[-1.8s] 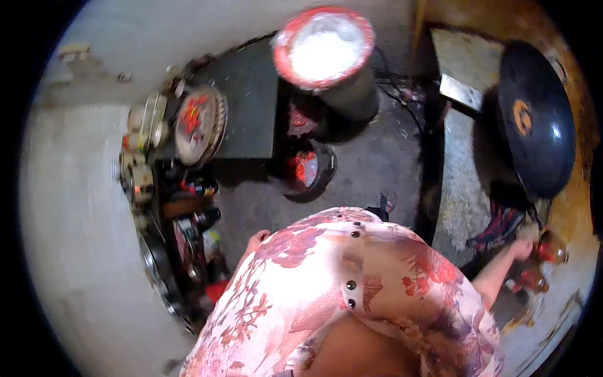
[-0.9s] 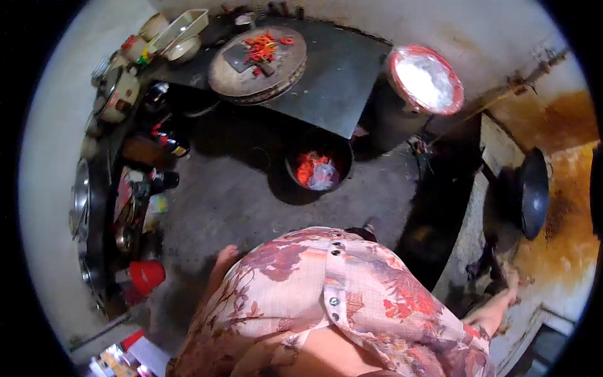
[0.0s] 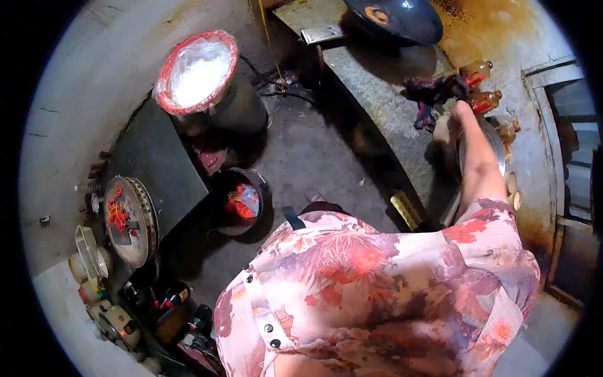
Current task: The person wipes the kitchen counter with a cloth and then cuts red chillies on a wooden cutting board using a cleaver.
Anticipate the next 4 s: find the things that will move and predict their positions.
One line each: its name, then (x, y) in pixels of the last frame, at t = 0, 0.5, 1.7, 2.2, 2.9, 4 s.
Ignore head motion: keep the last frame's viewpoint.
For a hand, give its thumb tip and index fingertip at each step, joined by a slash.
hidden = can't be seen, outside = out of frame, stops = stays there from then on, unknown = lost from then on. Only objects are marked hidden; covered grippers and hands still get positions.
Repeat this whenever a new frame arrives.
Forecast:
beige wiping cloth: (447, 124) (453, 60) (175, 226) (124, 265) (118, 251) (109, 244)
cream patterned bowl: (103, 261) (103, 261) (103, 261) (103, 261) (103, 261) (124, 291)
left hand: (258, 286)/(259, 285) (258, 296)/(259, 295) (254, 344)/(252, 342) (175, 338)/(176, 335) (108, 280)/(115, 276) (131, 304)/(133, 301)
right hand: (461, 86)/(465, 90) (459, 53)/(462, 54) (170, 220)/(167, 220) (116, 256)/(116, 255) (121, 253)/(117, 250) (107, 241)/(106, 238)

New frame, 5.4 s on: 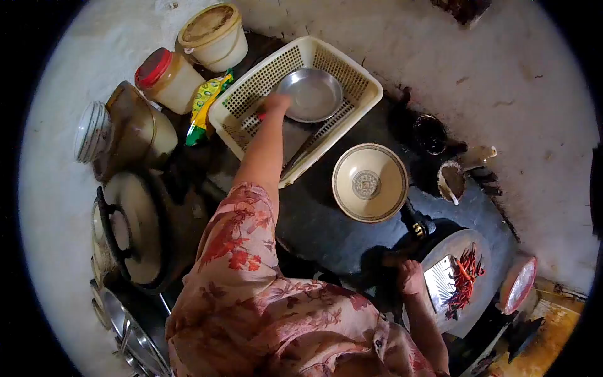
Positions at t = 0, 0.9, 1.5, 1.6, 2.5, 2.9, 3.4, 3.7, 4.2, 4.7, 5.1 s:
shallow steel plate: (309, 94) (95, 84) (84, 120) (80, 127) stops
metal spatula: (303, 149) (303, 149) (303, 149) (303, 149) (246, 177) (243, 228) (279, 194) stops
cleaver with wooden handle: (277, 147) (277, 147) (277, 147) (277, 147) (277, 147) (277, 147) (277, 147) (284, 145) (235, 137) (375, 184) (369, 176)
left hand: (286, 98)/(277, 99) (80, 119)/(77, 120) (90, 148)/(84, 144) (170, 167)/(159, 145) (199, 224)/(216, 220) (252, 275)/(250, 267) (253, 201)/(257, 197) (276, 182)/(282, 193) (240, 231)/(243, 224) (338, 246)/(341, 246) (354, 213)/(363, 214)
right hand: (400, 269)/(399, 264) (397, 269)/(393, 267) (400, 269)/(395, 266) (396, 272)/(391, 269) (394, 271)/(388, 268) (397, 268)/(392, 267) (400, 268)/(393, 266) (400, 266)/(394, 263) (399, 270)/(396, 267) stops

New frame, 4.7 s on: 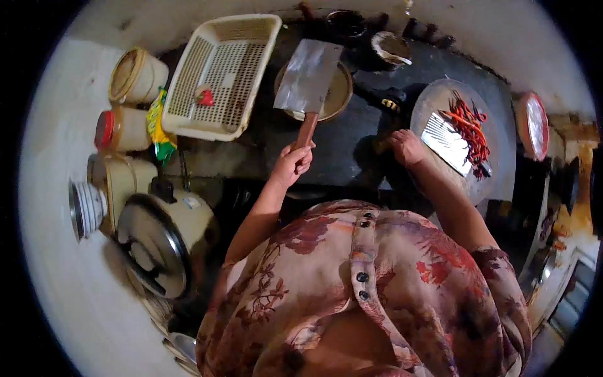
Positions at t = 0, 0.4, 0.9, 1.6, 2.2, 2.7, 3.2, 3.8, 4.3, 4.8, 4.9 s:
beige wiping cloth: (383, 144) (385, 142) (384, 140) (386, 143) (382, 143) (386, 96) (383, 73) (371, 68) (358, 150) (368, 128) (376, 153)
cream patterned bowl: (325, 91) (325, 91) (307, 78) (307, 84) stops
cleaver with wooden handle: (308, 80) (308, 82) (283, 71) stops
black-handled kitchen tool: (382, 100) (382, 100) (382, 100) (375, 98) (222, 179) (220, 158) stops
left hand: (307, 147)/(312, 147) (309, 116)/(323, 115) (277, 104)/(265, 100) (370, 119)/(362, 107) (240, 182)/(234, 184) (281, 169)/(279, 158) (309, 165)/(304, 149) stops
right hand: (393, 144)/(389, 141) (396, 147)/(390, 142) (394, 147)/(390, 144) (394, 147)/(387, 144) (393, 146)/(386, 141) (382, 97)/(390, 101) (378, 71)/(380, 69) (376, 78)/(373, 69) (364, 159)/(356, 152) (381, 136)/(372, 125) (388, 163)/(379, 148)

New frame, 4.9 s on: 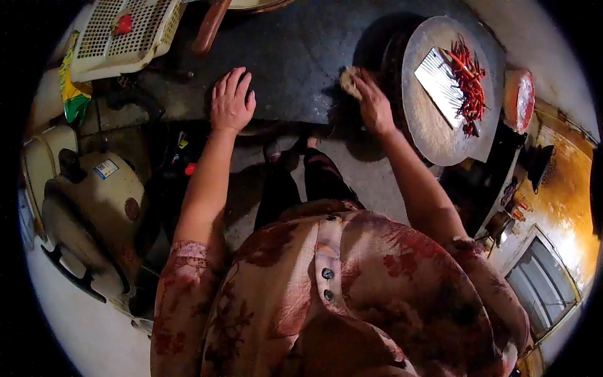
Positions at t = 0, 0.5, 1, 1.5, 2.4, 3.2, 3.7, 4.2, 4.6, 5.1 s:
beige wiping cloth: (351, 82) (308, 98) (384, 143) (475, 217) (509, 140) (445, 15) (492, 33) (476, 57) (488, 118) (475, 115)
left hand: (250, 93)/(250, 74) (251, 92)/(252, 74) (251, 91)/(250, 73) (266, 151)/(264, 134) (403, 77)/(382, 71) (400, 83)/(382, 76) (402, 83)/(385, 76) (401, 83)/(383, 76) (399, 80)/(377, 74) (388, 80)/(365, 73)
right hand: (366, 97)/(356, 76) (301, 119)/(296, 99) (385, 156)/(386, 142) (480, 225)/(481, 215) (509, 142)/(508, 138) (449, 22)/(443, 15) (491, 34)/(490, 32) (476, 63)/(476, 60) (491, 121)/(491, 118) (478, 115)/(477, 111)

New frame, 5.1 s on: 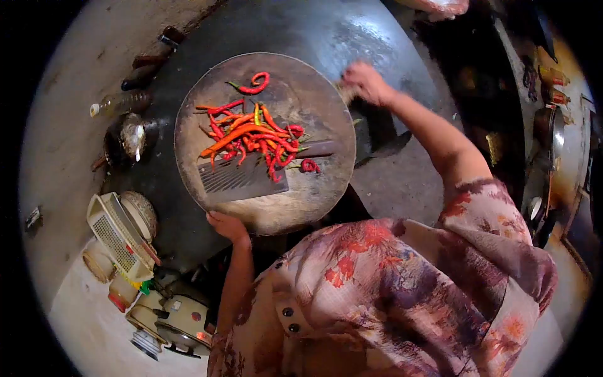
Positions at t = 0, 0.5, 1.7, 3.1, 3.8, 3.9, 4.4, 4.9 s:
beige wiping cloth: (347, 91) (367, 93) (423, 108) (452, 138) (162, 117) (169, 130) (253, 231) (253, 245)
left hand: (214, 211)/(208, 211) (213, 211)/(207, 210) (210, 211)/(208, 209) (214, 208)/(213, 207) (211, 250)/(207, 242) (215, 274)/(213, 268) (225, 291)/(226, 286) (224, 282)/(217, 270)
right hand: (350, 86)/(347, 81) (384, 99)/(377, 88) (423, 126)/(430, 110) (453, 140)/(454, 131) (157, 137)/(158, 130) (159, 154)/(160, 143) (247, 242)/(240, 235) (250, 270)/(246, 259)

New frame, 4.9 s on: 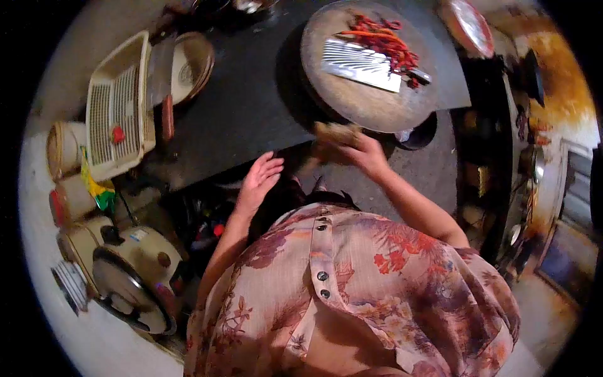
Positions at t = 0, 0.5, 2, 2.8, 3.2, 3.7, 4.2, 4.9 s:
beige wiping cloth: (335, 138) (217, 134) (254, 109) stops
ribbed steel cleaver: (362, 65) (359, 65) (468, 99) (409, 93) (396, 92) (401, 94) (391, 97) (464, 126)
small curled red chilli: (413, 83) hidden (417, 87) (382, 99) (383, 100) (385, 101) (397, 87) (397, 87)
left hand: (276, 175)/(272, 155) (226, 150)/(221, 146) (416, 104)/(428, 96) (384, 109)/(380, 99) (377, 108)/(377, 107) (377, 113)/(376, 113) (371, 104)/(370, 101) (444, 119)/(446, 114)
right hand: (341, 149)/(337, 137) (414, 86)/(415, 74) (476, 155)/(480, 147) (448, 135)/(446, 128) (433, 126)/(435, 126) (432, 134)/(433, 128) (428, 129)/(430, 125) (468, 159)/(467, 161)

